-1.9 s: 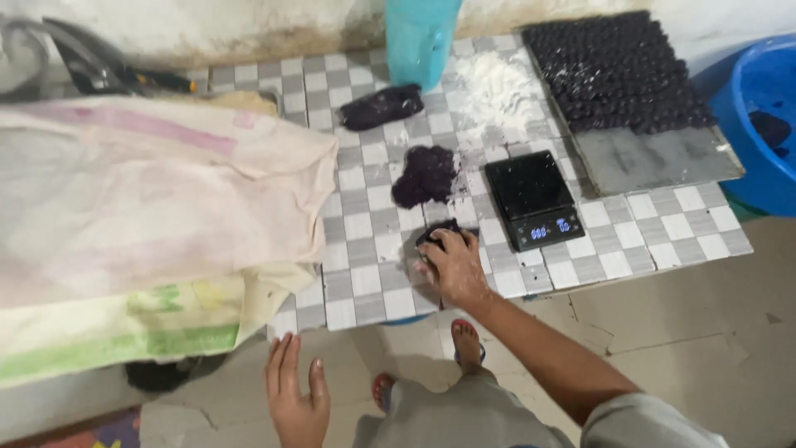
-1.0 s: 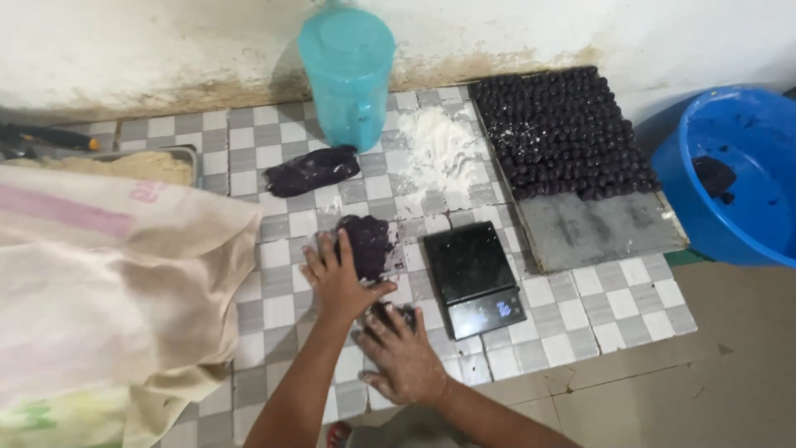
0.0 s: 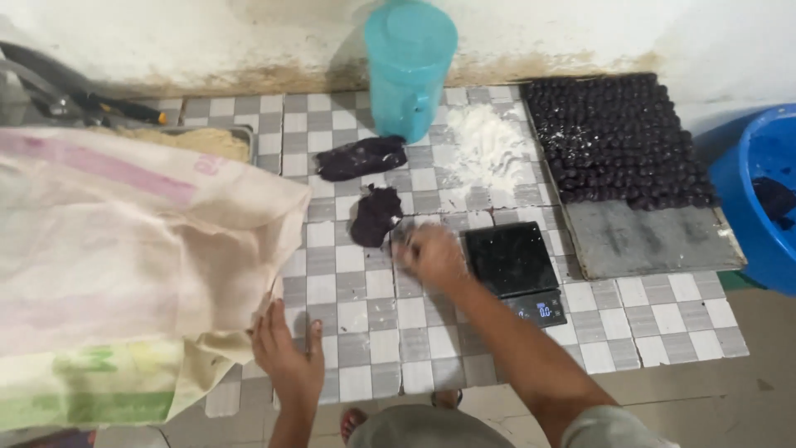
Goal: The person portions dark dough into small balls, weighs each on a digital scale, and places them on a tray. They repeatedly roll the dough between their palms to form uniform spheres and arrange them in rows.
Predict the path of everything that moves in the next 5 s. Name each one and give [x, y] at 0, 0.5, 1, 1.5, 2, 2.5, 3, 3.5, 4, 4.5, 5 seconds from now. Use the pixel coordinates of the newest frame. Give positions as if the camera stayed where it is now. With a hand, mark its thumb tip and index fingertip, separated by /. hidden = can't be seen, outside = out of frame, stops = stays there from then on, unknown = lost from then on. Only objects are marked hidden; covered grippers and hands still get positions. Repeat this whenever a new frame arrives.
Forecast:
dark dough piece, smooth roll: [410, 243] [420, 211] [416, 280] [428, 198] [447, 177] [410, 262] [430, 325] [426, 261] [453, 159] [435, 240] [411, 279]
left hand: [316, 324]/[279, 303] [339, 348]/[306, 321] [341, 348]/[313, 322] [336, 349]/[307, 323] [336, 347]/[305, 322] [338, 347]/[310, 322] [339, 352]/[315, 325] [339, 343]/[311, 322] [331, 342]/[297, 326] [334, 343]/[302, 324] [343, 353]/[319, 324]
right hand: [400, 246]/[411, 243] [423, 188]/[435, 182] [399, 301]/[416, 262] [419, 163]/[447, 133] [434, 185]/[445, 167] [414, 258]/[412, 256] [395, 364]/[398, 322] [421, 277]/[425, 235] [450, 175]/[459, 143] [435, 243]/[443, 206] [396, 277]/[406, 261]

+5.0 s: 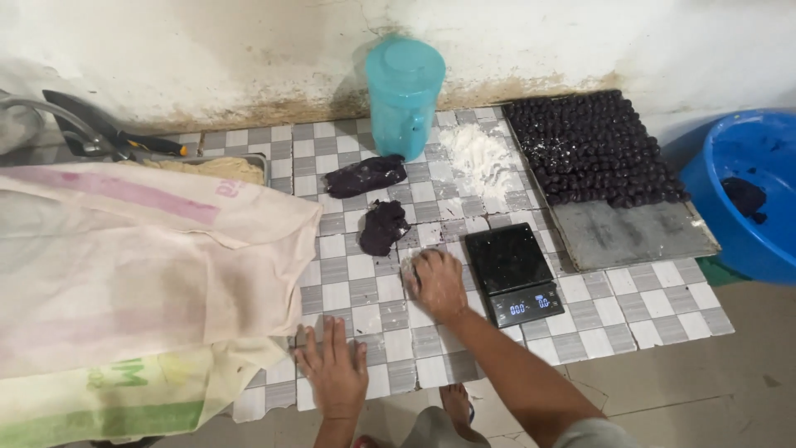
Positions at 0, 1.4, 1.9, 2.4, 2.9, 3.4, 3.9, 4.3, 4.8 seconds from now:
dark dough piece, smooth roll: [420, 274] [425, 286] [434, 287] [421, 289] [432, 310] [450, 302] [437, 307] [422, 311] [432, 312]
small dark dough ball: hidden hidden hidden hidden hidden hidden hidden [529, 263] [546, 273]
left hand: [362, 345]/[339, 320] [366, 342]/[340, 317] [435, 293]/[414, 258] [430, 286]/[402, 256] [448, 334]/[418, 295] [471, 330]/[440, 282] [467, 313]/[453, 291] [470, 303]/[460, 295] [504, 307]/[494, 281]
right hand: [407, 271]/[414, 258] [399, 318]/[412, 268] [419, 314]/[416, 277] [427, 288]/[417, 257] [435, 331]/[426, 290] [470, 316]/[474, 259] [467, 299]/[462, 292] [515, 264]/[513, 258] [563, 246]/[541, 257]

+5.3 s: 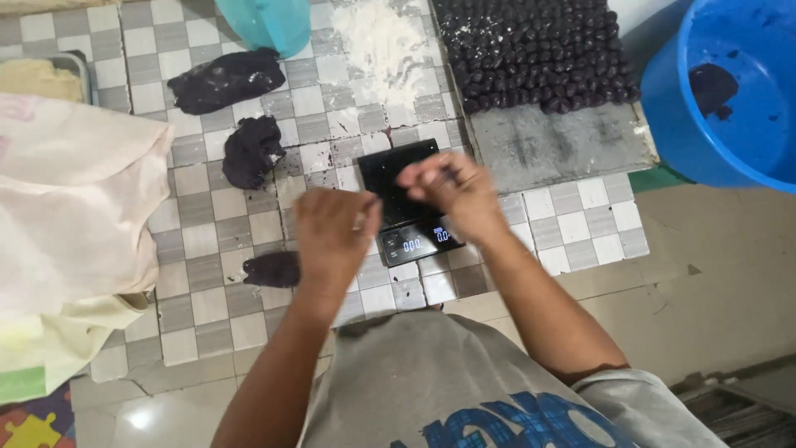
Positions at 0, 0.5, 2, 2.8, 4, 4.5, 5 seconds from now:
dark dough piece, smooth roll: [286, 269] [303, 269] [285, 268] stops
small dark dough ball: [445, 177] [424, 197] [514, 163] [356, 236] [439, 184] [462, 191] [538, 115]
small dark dough ball: hidden hidden [401, 182] [401, 190] [401, 190] [401, 190] [375, 207]
left hand: [378, 208]/[370, 205] [343, 265]/[329, 253] [383, 198]/[384, 180] [343, 205]/[362, 174] [402, 237]/[428, 151] [381, 205]/[373, 146] [352, 222]/[342, 216]
right hand: [422, 176]/[417, 168] [331, 268]/[328, 236] [531, 150]/[512, 145] [385, 232]/[365, 199] [472, 201]/[500, 162] [518, 160]/[470, 158] [372, 214]/[369, 204]

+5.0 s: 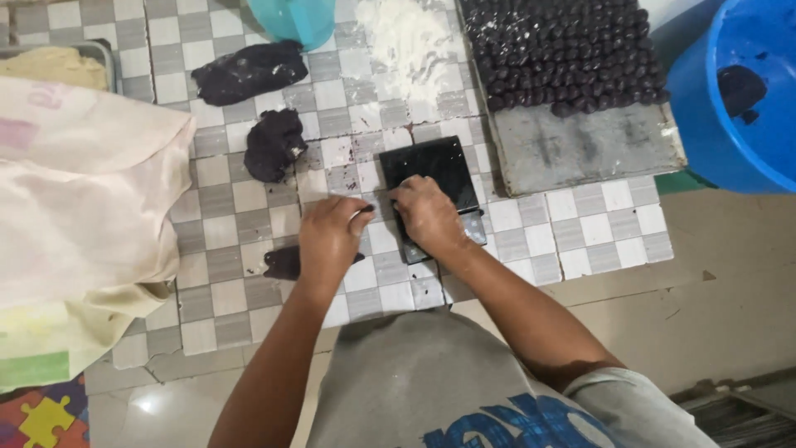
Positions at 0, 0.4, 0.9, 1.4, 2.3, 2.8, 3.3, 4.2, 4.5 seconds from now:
dark dough piece, smooth roll: [298, 261] [298, 261] [305, 259] [315, 259] [315, 263] [331, 255] [302, 264] [315, 262] [319, 265]
small dark dough ball: [398, 199] [390, 205] [429, 177] [429, 177] [429, 177] [429, 177] [395, 198] [518, 172] [428, 177]
small dark dough ball: hidden hidden hidden [372, 251] [440, 208] [445, 202] [443, 194] [440, 177] [440, 177]
left hand: [372, 214]/[362, 208] [387, 219]/[379, 212] [351, 260]/[345, 250] [357, 270]/[343, 252] [405, 236]/[397, 230] [355, 260]/[353, 250] [358, 236]/[360, 235] [361, 269]/[353, 245] [369, 267]/[347, 232]
right hand: [392, 207]/[390, 196] [394, 203]/[386, 183] [341, 256]/[338, 232] [361, 257]/[354, 247] [442, 217]/[430, 197] [439, 217]/[432, 200] [397, 206]/[393, 194] [521, 144]/[503, 148] [421, 182]/[417, 169]

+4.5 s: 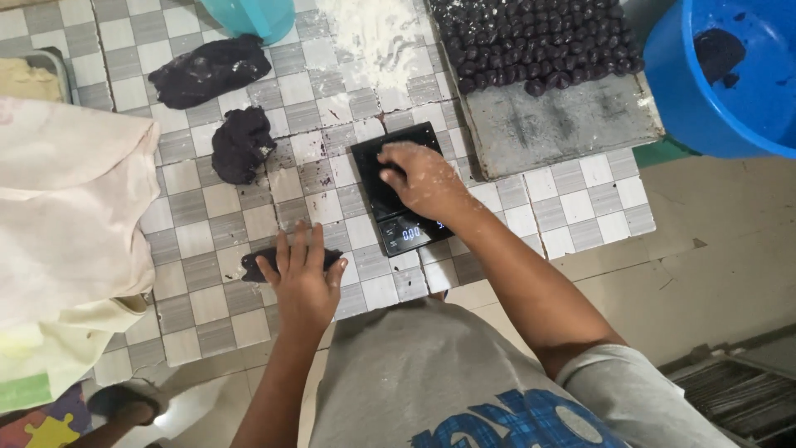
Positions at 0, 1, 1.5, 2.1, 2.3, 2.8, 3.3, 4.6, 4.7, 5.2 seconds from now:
dark dough piece, smooth roll: [290, 264] [290, 262] [290, 262] [290, 262] [290, 262] [271, 224] [278, 250] stops
small dark dough ball: [391, 164] [421, 229] [536, 118] stops
small dark dough ball: [404, 164] [404, 164] [402, 163] [413, 205] [416, 220] [540, 114] [534, 86] stops
small dark dough ball: hidden hidden hidden hidden hidden hidden hidden hidden [334, 238] [420, 168]
left hand: [344, 261]/[318, 228] [352, 181]/[427, 156] [308, 206]/[322, 182] [336, 192]/[396, 164] [352, 196]/[417, 165] [340, 204]/[305, 157] [321, 254]/[317, 230] [322, 253]/[309, 237] [324, 251]/[309, 236] [324, 256]/[315, 249]
right hand: [388, 170]/[384, 157] [421, 186]/[421, 141] [402, 174]/[417, 126] [330, 203]/[361, 174] [461, 151]/[393, 152] [568, 103]/[580, 60] [316, 267]/[313, 221] [321, 251]/[321, 241] [329, 243]/[326, 234] [414, 179]/[411, 159]

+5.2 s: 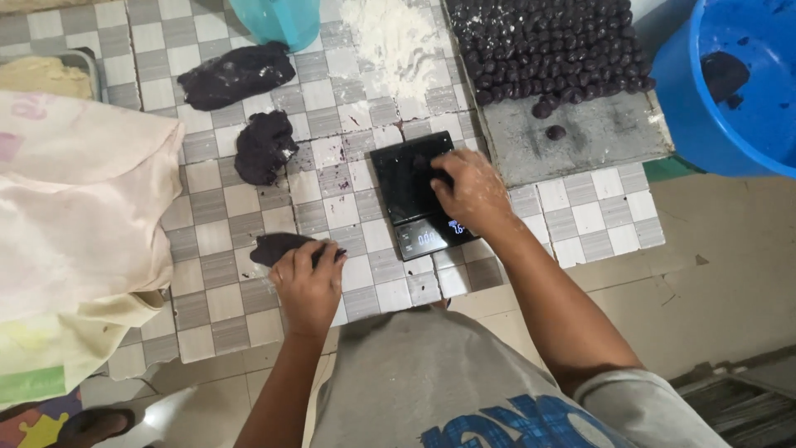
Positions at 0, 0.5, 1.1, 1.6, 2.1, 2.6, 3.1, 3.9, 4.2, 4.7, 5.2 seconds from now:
dark dough piece, smooth roll: [294, 251] [302, 253] [302, 253] [299, 252] [303, 252] [314, 248] [296, 252] stops
small dark dough ball: [440, 177] [366, 252] [363, 261] [438, 184] [404, 236] [380, 258] [432, 171] [367, 236] [381, 247] [367, 260] [411, 176]
left hand: [342, 259]/[334, 251] [347, 260]/[359, 259] [370, 271]/[386, 265] [342, 265]/[344, 258] [350, 266]/[344, 259] [399, 274]/[368, 258] [332, 273]/[328, 258] [371, 254]/[362, 232] [375, 272]/[369, 251] [374, 275]/[357, 260] [335, 258]/[333, 251]
right hand: [434, 187]/[432, 168] [363, 250]/[356, 236] [375, 270]/[359, 252] [433, 203]/[433, 166] [402, 236]/[393, 228] [383, 253]/[373, 253] [428, 177]/[427, 172] [372, 248]/[364, 228] [372, 256]/[365, 236] [361, 264]/[351, 247] [395, 185]/[394, 158]

